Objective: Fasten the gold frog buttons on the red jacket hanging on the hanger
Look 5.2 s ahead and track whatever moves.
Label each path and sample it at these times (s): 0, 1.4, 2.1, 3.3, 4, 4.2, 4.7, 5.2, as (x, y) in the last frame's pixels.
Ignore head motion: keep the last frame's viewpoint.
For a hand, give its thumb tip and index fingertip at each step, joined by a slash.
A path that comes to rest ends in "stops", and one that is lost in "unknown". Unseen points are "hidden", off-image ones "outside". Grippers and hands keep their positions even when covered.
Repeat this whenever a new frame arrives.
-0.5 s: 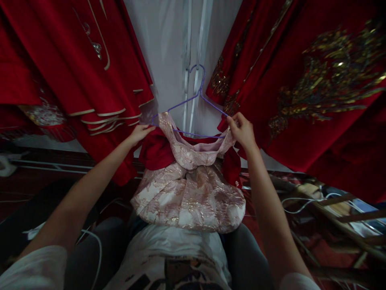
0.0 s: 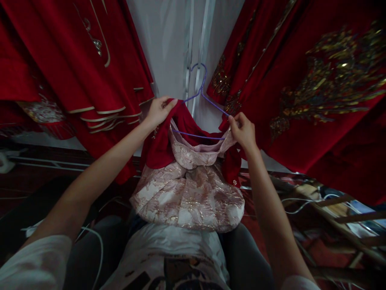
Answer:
red jacket with gold frog buttons: (164, 137) (187, 125) (194, 122) (191, 139) stops
pink brocade dress: (189, 184) (188, 186) (189, 198) stops
left hand: (177, 102)/(174, 106) (185, 116)/(182, 119) (184, 117)/(181, 118) (189, 136)/(190, 134) (191, 138)/(189, 134) stops
right hand: (231, 117)/(233, 125) (211, 117)/(216, 111) (250, 119)/(250, 116) (194, 138)/(194, 133) stops

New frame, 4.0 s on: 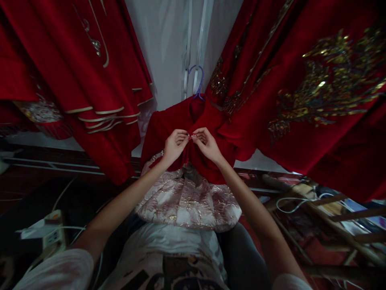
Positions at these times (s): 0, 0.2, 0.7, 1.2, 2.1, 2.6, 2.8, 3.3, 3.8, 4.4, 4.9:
right hand: (194, 138)/(196, 134) (194, 137)/(196, 134) (194, 138)/(195, 135) (193, 137)/(194, 135) (192, 139)/(195, 136) (191, 140)/(195, 137) (192, 139)/(196, 137) (190, 138)/(196, 135) (189, 138)/(197, 131) (188, 149)/(195, 135) (198, 144)/(203, 136)

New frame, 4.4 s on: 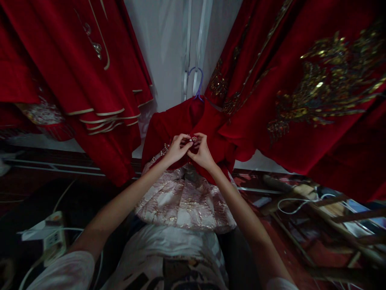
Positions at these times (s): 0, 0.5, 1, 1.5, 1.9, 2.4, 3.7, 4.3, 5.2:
left hand: (191, 144)/(190, 140) (191, 144)/(189, 141) (193, 151)/(191, 149) (185, 153)/(187, 150) (174, 148)/(175, 141) (171, 144)/(170, 141) (174, 144)/(174, 143) (175, 148)/(174, 145) (174, 149)/(174, 146)
right hand: (188, 150)/(195, 136) (198, 146)/(203, 137) (196, 145)/(199, 141) (189, 155)/(190, 147) (194, 158)/(197, 150) (195, 157)/(200, 155) (175, 145)/(178, 139) (177, 145)/(178, 141) (176, 146)/(177, 143)

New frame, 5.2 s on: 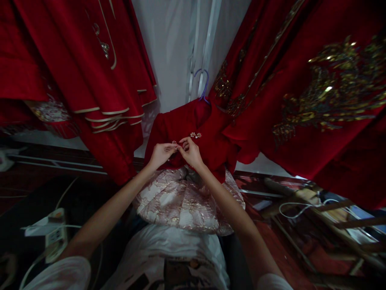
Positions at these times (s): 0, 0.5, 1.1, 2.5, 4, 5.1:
left hand: (177, 149)/(178, 146) (178, 149)/(177, 146) (180, 147)/(178, 145) (176, 158)/(174, 162) (181, 164)/(180, 163) (178, 168)/(181, 166)
right hand: (180, 146)/(181, 143) (181, 146)/(181, 143) (181, 147)/(181, 143) (198, 176)/(198, 167) (183, 163)/(184, 162) (182, 167)/(183, 165)

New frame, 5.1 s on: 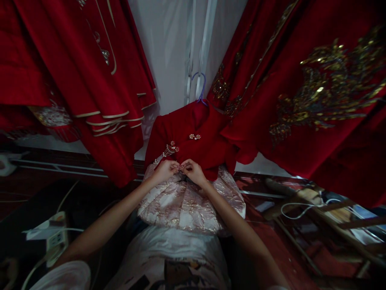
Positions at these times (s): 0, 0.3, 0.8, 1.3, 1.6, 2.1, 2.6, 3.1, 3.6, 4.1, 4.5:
left hand: (177, 170)/(181, 168) (178, 168)/(181, 167) (176, 166)/(181, 165) (177, 164)/(181, 163) (177, 164)/(181, 163) (177, 164)/(180, 161) (179, 168)/(179, 165) (178, 167)/(178, 167) (182, 155)/(179, 157) (177, 150)/(177, 150) (176, 147)/(176, 148)
right hand: (181, 168)/(182, 166) (182, 165)/(181, 164) (182, 165)/(180, 165) (181, 165)/(180, 164) (181, 165)/(180, 164) (184, 161)/(184, 159) (186, 162)/(186, 160) (179, 168)/(180, 167) (188, 172)/(187, 165) (190, 174)/(190, 169) (189, 172)/(189, 168)

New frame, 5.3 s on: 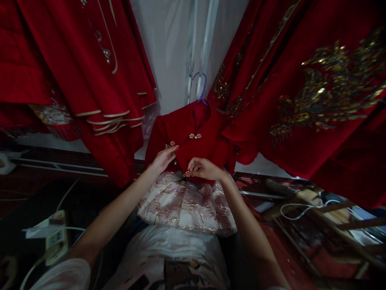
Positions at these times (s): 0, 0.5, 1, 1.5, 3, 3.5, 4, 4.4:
left hand: (176, 148)/(178, 147) (180, 142)/(186, 144) (198, 142)/(199, 141) (198, 139)/(197, 137) (197, 138)/(196, 134) (198, 141)/(200, 140) (200, 141)/(199, 140) (193, 138)/(193, 135)
right hand: (189, 174)/(189, 171) (192, 182)/(191, 177) (193, 185)/(192, 178) (191, 183)/(191, 178) (197, 187)/(198, 181) (198, 187)/(198, 181) (196, 175)/(196, 170) (191, 127)/(195, 124)

